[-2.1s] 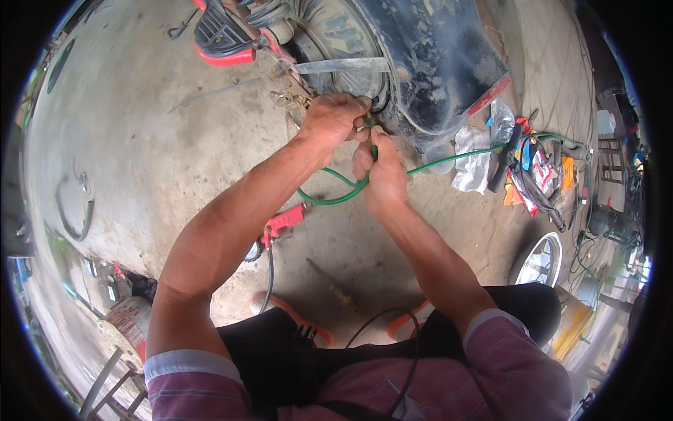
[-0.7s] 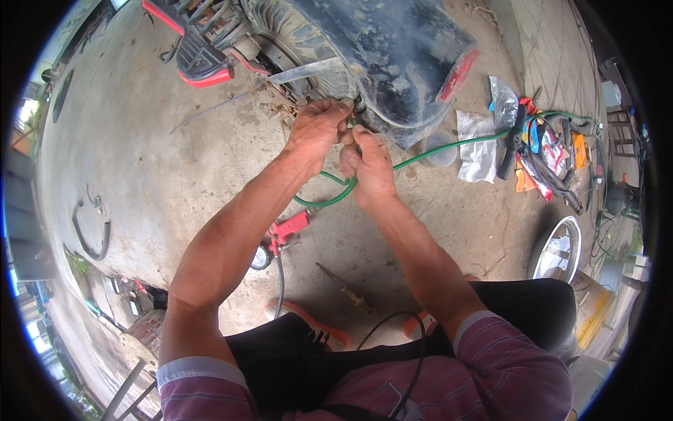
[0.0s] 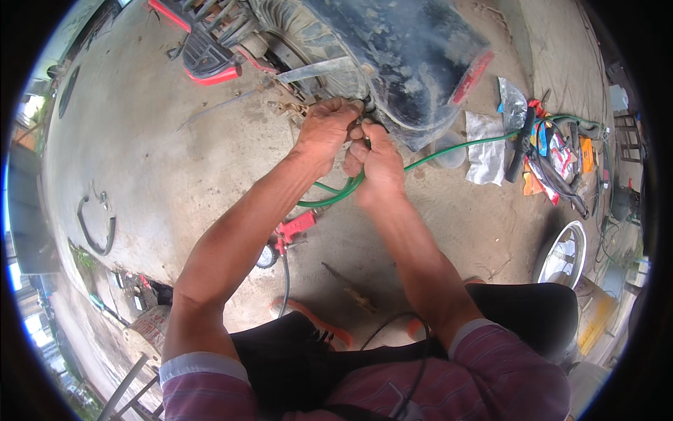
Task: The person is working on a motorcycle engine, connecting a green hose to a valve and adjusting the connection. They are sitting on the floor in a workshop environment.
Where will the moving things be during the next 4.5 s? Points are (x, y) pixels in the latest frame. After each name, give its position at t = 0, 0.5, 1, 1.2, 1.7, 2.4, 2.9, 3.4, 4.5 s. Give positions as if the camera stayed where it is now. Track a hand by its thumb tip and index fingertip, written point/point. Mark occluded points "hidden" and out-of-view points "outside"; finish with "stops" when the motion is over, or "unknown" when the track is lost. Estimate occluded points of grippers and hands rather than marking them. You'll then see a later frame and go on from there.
green air hose: (345, 195) (357, 184) (369, 176) (371, 176) (358, 189) (352, 182) (349, 186) (351, 189) (353, 176)
left hand: (361, 106)/(361, 117) (372, 104)/(373, 115) (384, 113)/(383, 111) (386, 103)/(389, 104) (374, 115)/(373, 114) (372, 103)/(370, 114) (362, 102)/(358, 116) (363, 104)/(365, 119) (371, 110)/(373, 126)
right hand: (371, 122)/(360, 137) (385, 117)/(378, 131) (379, 120)/(377, 132) (387, 128)/(378, 134) (381, 128)/(373, 137) (380, 123)/(370, 137) (369, 128)/(361, 144) (373, 129)/(364, 143) (394, 181)/(380, 164)

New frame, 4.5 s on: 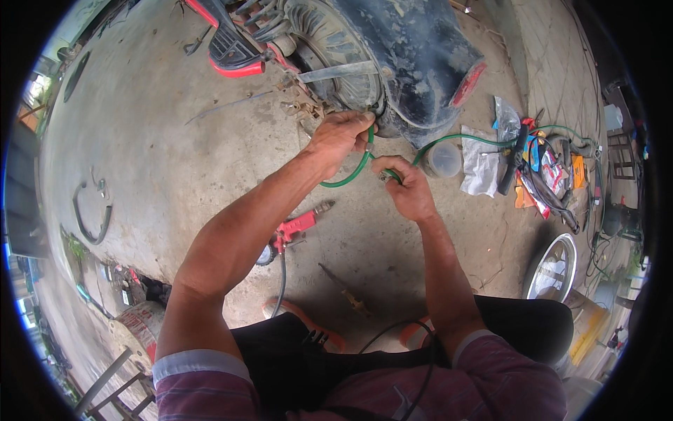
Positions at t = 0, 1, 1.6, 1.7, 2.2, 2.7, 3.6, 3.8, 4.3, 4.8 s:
green air hose: (352, 177) (360, 212) (369, 222) (371, 224) (372, 229) (373, 231) (373, 235) (373, 233) (370, 233) (369, 224)
right hand: (390, 184)/(378, 167) (443, 130)/(428, 122) (446, 111)/(433, 97) (440, 94)/(425, 76) (449, 113)/(430, 96) (429, 130)/(429, 117) (387, 133)/(395, 121) (386, 136)/(395, 120) (413, 136)/(408, 131) (381, 128)/(371, 136)

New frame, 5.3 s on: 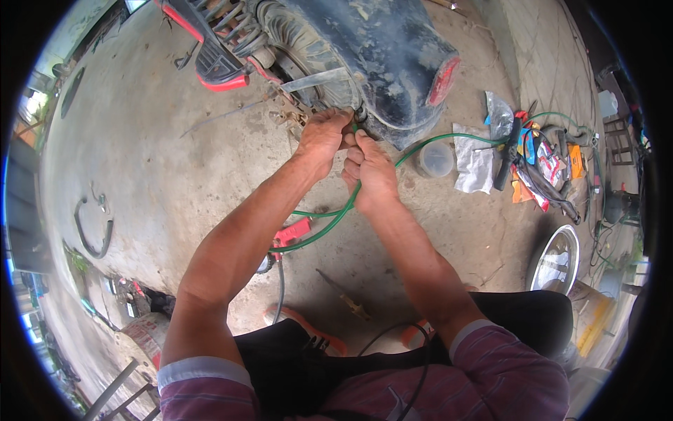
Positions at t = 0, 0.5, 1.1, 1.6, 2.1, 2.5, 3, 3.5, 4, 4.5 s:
green air hose: (340, 216) (339, 209) (334, 205) (338, 209) (345, 204) (344, 201) (327, 173) (337, 206) (360, 210) (386, 172)
left hand: (348, 111)/(349, 119) (350, 111)/(351, 123) (347, 119)/(350, 122) (349, 117)/(350, 123) (346, 132)/(347, 144) (321, 257)/(303, 242) (286, 209)/(282, 202) (339, 185)/(339, 174) (372, 168)/(367, 163) (404, 187)/(387, 194)
right hand: (360, 132)/(351, 141) (360, 130)/(357, 135) (360, 128)/(352, 135) (362, 129)/(353, 136) (366, 127)/(358, 132) (373, 125)/(364, 129) (374, 124)/(366, 127) (386, 118)/(379, 120) (390, 115)/(383, 117) (370, 135)/(358, 135)

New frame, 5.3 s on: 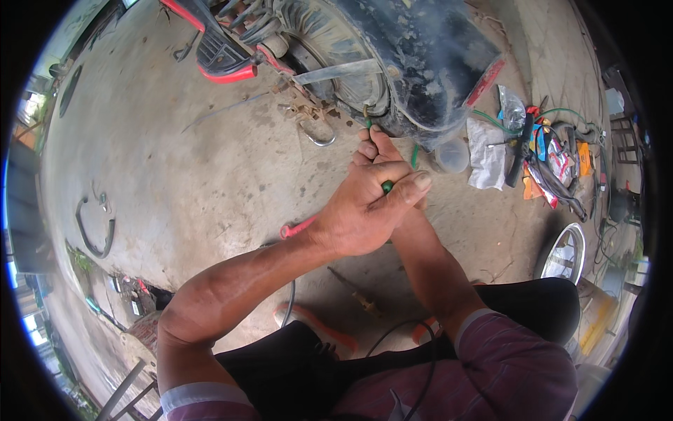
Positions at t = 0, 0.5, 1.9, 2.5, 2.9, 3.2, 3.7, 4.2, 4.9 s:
green air hose: (388, 187) (404, 211) (359, 192) (356, 182) (368, 184) (367, 178) (353, 183) (348, 178) (345, 178)
left hand: (425, 181)/(416, 206) (436, 215)/(420, 228) (348, 114)/(354, 137) (371, 106)/(369, 120) (370, 106)/(367, 120) (367, 105)/(362, 119) (359, 109)/(358, 122) (358, 114)/(356, 125) (355, 117)/(356, 125)
right hand: (379, 128)/(370, 135) (376, 126)/(362, 130) (387, 125)/(376, 136) (381, 125)/(374, 143) (415, 148)/(394, 157) (414, 146)/(397, 147) (379, 131)/(368, 135) (377, 124)/(369, 129) (376, 125)/(371, 133)

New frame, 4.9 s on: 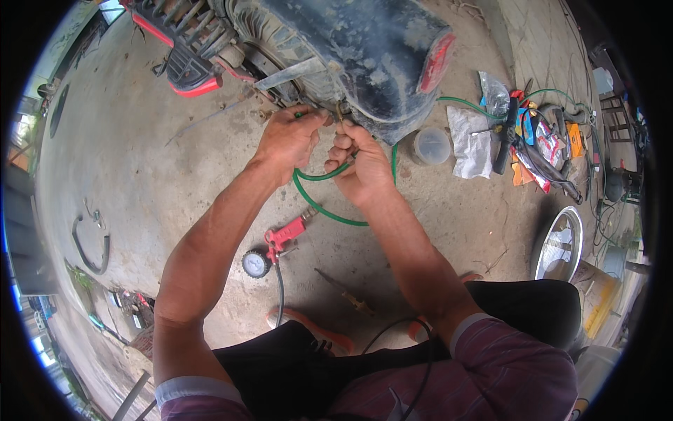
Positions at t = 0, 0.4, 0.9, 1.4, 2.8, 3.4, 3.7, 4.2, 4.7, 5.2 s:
left hand: (324, 116)/(327, 124) (323, 116)/(326, 126) (323, 116)/(326, 126) (323, 115)/(325, 127) (336, 104)/(331, 116) stops
right hand: (347, 122)/(343, 130) (347, 122)/(342, 130) (348, 123)/(344, 132) (351, 129)/(345, 133) (352, 135)/(341, 145) (348, 133)/(336, 140) (348, 131)/(334, 138) (351, 124)/(337, 134) (349, 123)/(334, 133) (350, 126)/(339, 131)

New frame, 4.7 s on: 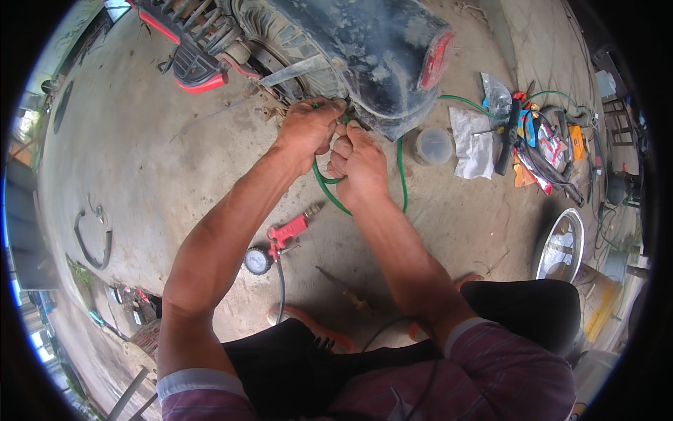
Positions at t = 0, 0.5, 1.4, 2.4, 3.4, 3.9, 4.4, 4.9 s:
green air hose: (328, 180) (324, 183) (327, 183) (311, 199) (327, 187) (324, 189) (312, 189) (309, 190)
left hand: (342, 104)/(338, 113) (341, 104)/(336, 117) (341, 104)/(336, 112) (307, 143)/(310, 150) (340, 107)/(340, 111) (340, 105)/(340, 113) (329, 113)/(335, 121) (292, 163)/(298, 183)
right hand: (351, 121)/(337, 131) (352, 125)/(342, 129) (352, 125)/(343, 127) (355, 127)/(345, 127) (351, 123)/(342, 129) (351, 119)/(343, 123) (347, 116)/(342, 120) (348, 116)/(339, 117)

